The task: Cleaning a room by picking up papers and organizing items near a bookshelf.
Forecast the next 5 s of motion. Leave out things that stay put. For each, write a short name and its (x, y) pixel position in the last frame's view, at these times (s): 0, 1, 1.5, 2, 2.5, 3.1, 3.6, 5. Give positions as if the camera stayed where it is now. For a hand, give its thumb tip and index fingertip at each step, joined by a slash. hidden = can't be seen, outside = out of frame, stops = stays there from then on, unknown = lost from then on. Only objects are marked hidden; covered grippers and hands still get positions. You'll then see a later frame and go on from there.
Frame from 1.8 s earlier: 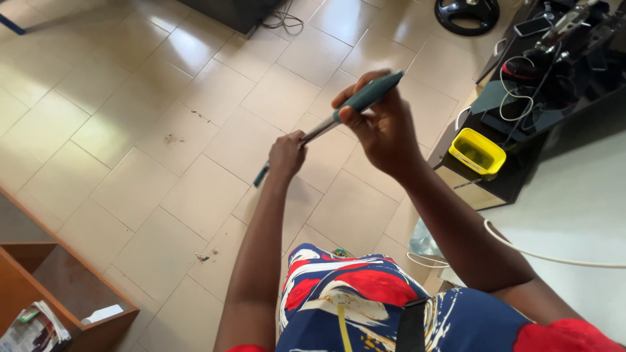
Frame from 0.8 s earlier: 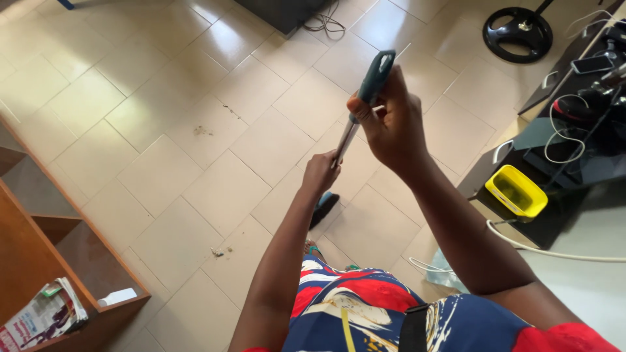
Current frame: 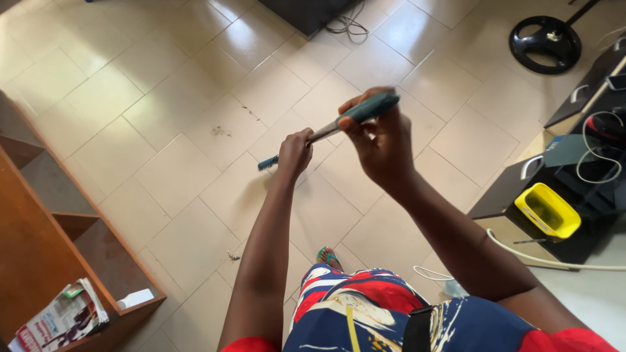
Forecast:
broom with teal grip and metal pole: (322, 134) (290, 159) (257, 194) (241, 198) (234, 195) (238, 218) (235, 194) (200, 241)
left hand: (309, 143)/(312, 140) (292, 193)/(292, 191) (263, 217)/(268, 212) (248, 197)/(249, 196) (240, 210)/(245, 206) (256, 249)/(259, 242) (242, 194)/(249, 197) (222, 260)/(222, 255)
right hand: (341, 119)/(359, 102) (277, 112)/(281, 76) (242, 178)/(235, 151) (237, 214)/(225, 195) (222, 193)/(208, 166) (211, 199)/(200, 176) (219, 194)/(203, 175) (164, 228)/(144, 193)

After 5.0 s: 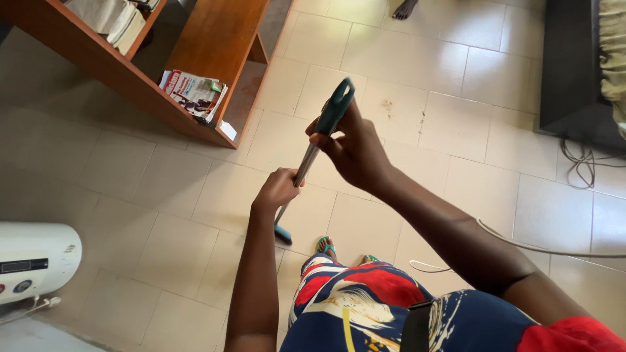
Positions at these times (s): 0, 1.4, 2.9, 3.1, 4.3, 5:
broom with teal grip and metal pole: (306, 164) (315, 147) (403, 152) (439, 153) (513, 183) (510, 179)
left hand: (296, 189)/(298, 186) (318, 159)/(323, 157) (393, 159)/(392, 154) (422, 169)/(413, 164) (475, 201)/(478, 193) (464, 180)/(462, 173)
right hand: (312, 135)/(326, 105) (304, 127)/(316, 87) (418, 162)/(430, 135) (481, 141)/(528, 111) (585, 155)/(625, 147) (590, 187)/outside

